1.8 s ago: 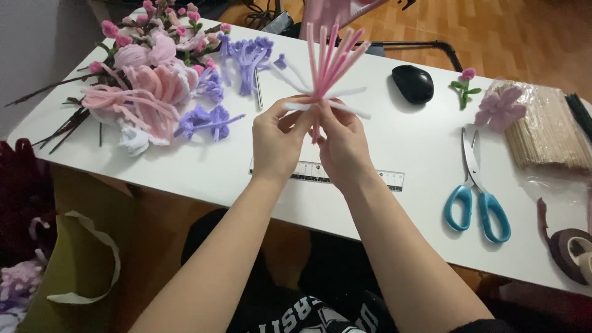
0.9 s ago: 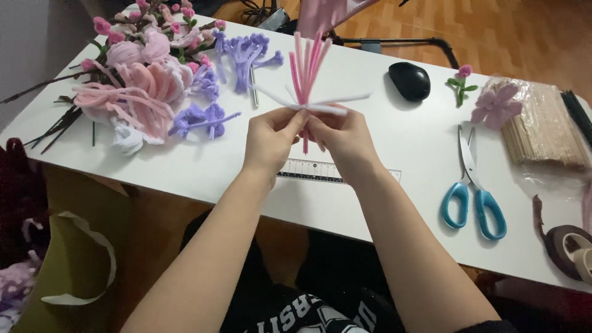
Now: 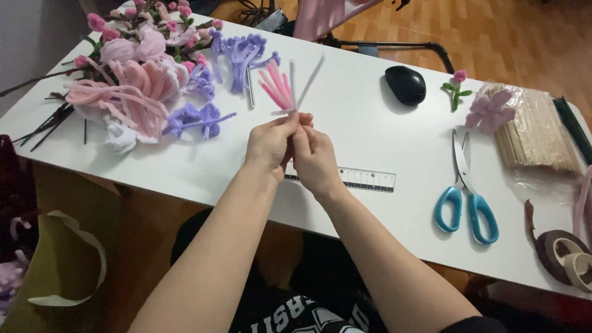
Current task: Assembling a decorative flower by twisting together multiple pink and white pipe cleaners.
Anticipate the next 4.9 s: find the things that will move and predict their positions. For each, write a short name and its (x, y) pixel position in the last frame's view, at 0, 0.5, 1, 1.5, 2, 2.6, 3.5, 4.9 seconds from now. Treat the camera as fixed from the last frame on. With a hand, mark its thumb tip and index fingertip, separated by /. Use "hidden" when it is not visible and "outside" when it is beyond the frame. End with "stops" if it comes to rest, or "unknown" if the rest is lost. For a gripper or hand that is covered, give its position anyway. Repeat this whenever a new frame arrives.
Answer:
pink and white pipe cleaner bundle: (289, 102) (300, 98) (294, 94) (311, 101) (313, 100) (302, 105) (297, 110) (273, 102)
left hand: (297, 111)/(305, 117) (312, 115)/(316, 115) (305, 110)/(303, 106) (307, 115)/(307, 118) (305, 119)/(309, 121) (299, 118)/(305, 128) (292, 117)/(299, 122) (280, 110)/(272, 96)
right hand: (298, 129)/(284, 149) (300, 123)/(295, 143) (301, 124)/(303, 128) (319, 89)/(315, 89) (321, 91)/(319, 96) (353, 89)/(359, 53) (303, 110)/(305, 112) (286, 122)/(288, 115)

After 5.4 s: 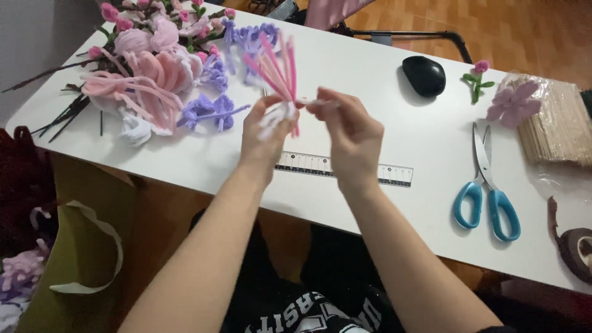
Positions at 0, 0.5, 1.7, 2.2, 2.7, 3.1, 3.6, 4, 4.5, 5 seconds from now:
pink and white pipe cleaner bundle: (288, 95) (318, 98) (315, 111) (319, 115) (311, 118) (310, 119) (309, 116) (309, 116) (307, 117) (303, 118)
left hand: (294, 107)/(283, 98) (309, 88)/(304, 83) (311, 110)/(324, 99) (321, 115)/(332, 105) (311, 117)/(321, 111) (307, 118)/(318, 113) (310, 114)/(316, 118) (311, 117)/(318, 121) (308, 116)/(315, 116) (301, 115)/(308, 113)
right hand: (326, 103)/(317, 92) (369, 102)/(361, 96) (371, 101)/(364, 100) (373, 107)/(367, 106) (373, 111)/(369, 111) (374, 109)/(372, 110) (370, 113)/(355, 107) (367, 109)/(354, 107) (369, 106)/(363, 108) (369, 110)/(360, 116)

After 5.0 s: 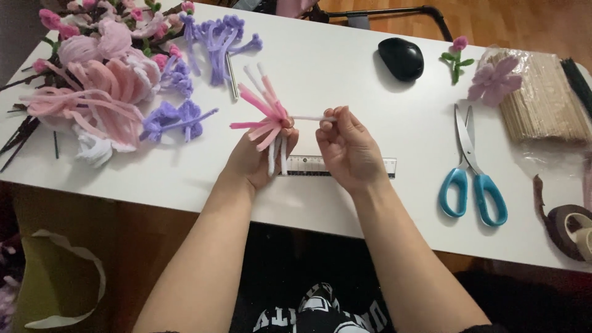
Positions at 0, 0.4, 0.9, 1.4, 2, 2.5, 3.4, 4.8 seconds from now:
pink and white pipe cleaner bundle: (278, 119) (284, 121) (282, 119) (282, 119) (289, 126) (290, 127) (288, 118) (290, 125)
left hand: (276, 115)/(284, 112) (282, 122)/(287, 118) (280, 114)/(287, 112) (280, 114)/(289, 111) (290, 122)/(298, 123) (290, 120)/(298, 123) (288, 113)/(295, 114) (288, 115)/(301, 120)
right hand: (347, 105)/(338, 113) (340, 107)/(341, 114) (350, 105)/(330, 107) (340, 105)/(334, 112) (338, 127)/(332, 134) (339, 137)/(339, 143) (348, 117)/(354, 113) (344, 110)/(340, 114)

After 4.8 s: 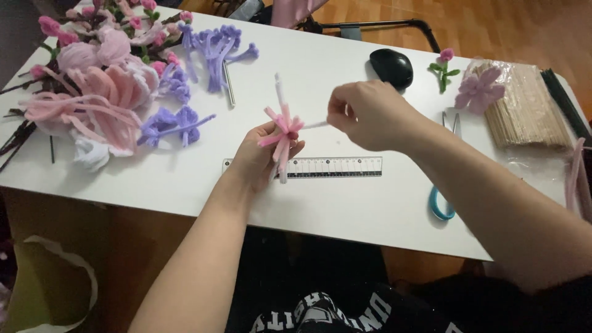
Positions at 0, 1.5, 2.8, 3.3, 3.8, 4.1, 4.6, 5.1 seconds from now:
pink and white pipe cleaner bundle: (286, 130) (290, 133) (289, 127) (287, 127) (288, 126) (292, 126) stops
left hand: (283, 121)/(296, 126) (292, 122)/(301, 128) (289, 119)/(296, 128) (289, 115)/(299, 122) (288, 119)/(299, 125) (292, 120)/(299, 127) (299, 122)/(309, 124) (295, 113)/(304, 121)
right hand: (337, 116)/(334, 120) (332, 111)/(329, 106) (323, 112)/(325, 112) (325, 117)/(327, 119) (332, 113)/(327, 108) (313, 121)/(317, 116) (325, 103)/(324, 102) (328, 113)/(323, 116)

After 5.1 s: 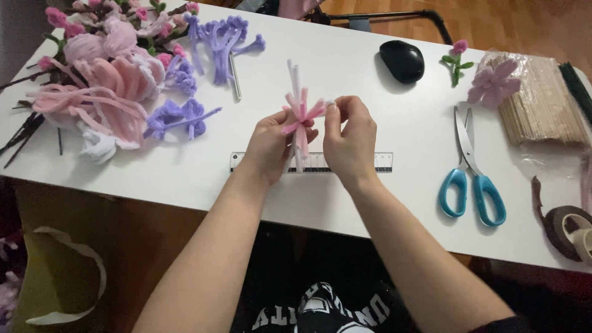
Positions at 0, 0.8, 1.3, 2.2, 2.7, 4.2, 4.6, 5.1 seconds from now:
pink and white pipe cleaner bundle: (302, 119) (309, 117) (313, 115) (300, 119) (307, 115) (302, 117) (302, 116) (307, 112)
left hand: (302, 106)/(311, 115) (309, 110)/(318, 114) (310, 113)/(320, 115) (302, 109)/(310, 116) (311, 109)/(321, 111) (302, 110)/(310, 109) (306, 116)/(316, 106) (307, 106)/(313, 98)
right hand: (335, 107)/(330, 110) (324, 101)/(325, 104) (334, 98)/(337, 100) (329, 110)/(324, 113) (325, 99)/(325, 102) (319, 104)/(319, 107) (319, 106)/(324, 115) (318, 109)/(315, 111)

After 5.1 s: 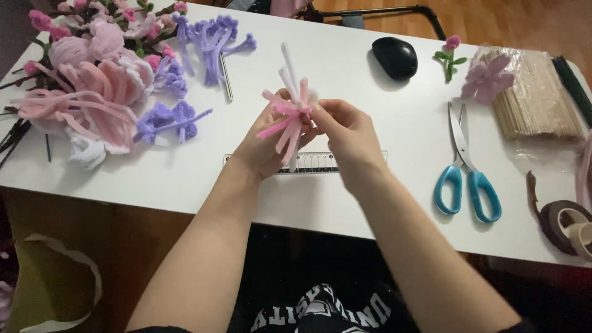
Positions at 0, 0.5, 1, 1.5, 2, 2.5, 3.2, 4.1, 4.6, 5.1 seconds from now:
pink and white pipe cleaner bundle: (297, 111) (294, 118) (300, 103) (316, 96) (307, 93) (301, 96) (300, 96) (294, 95) stops
left hand: (298, 104)/(304, 96) (294, 114)/(297, 102) (299, 110)/(301, 99) (320, 117)/(305, 98) (312, 106)/(305, 101) (301, 108)/(298, 100) (301, 107)/(299, 99) (299, 101)/(298, 99) (294, 106)/(294, 104) (304, 105)/(305, 104)
right hand: (307, 107)/(305, 109) (307, 104)/(306, 112) (314, 106)/(312, 108) (326, 105)/(319, 105) (311, 107)/(310, 111) (311, 111)/(310, 115) (313, 109)/(307, 115) (299, 107)/(298, 114) (342, 82)/(339, 83) (343, 81)/(338, 80)

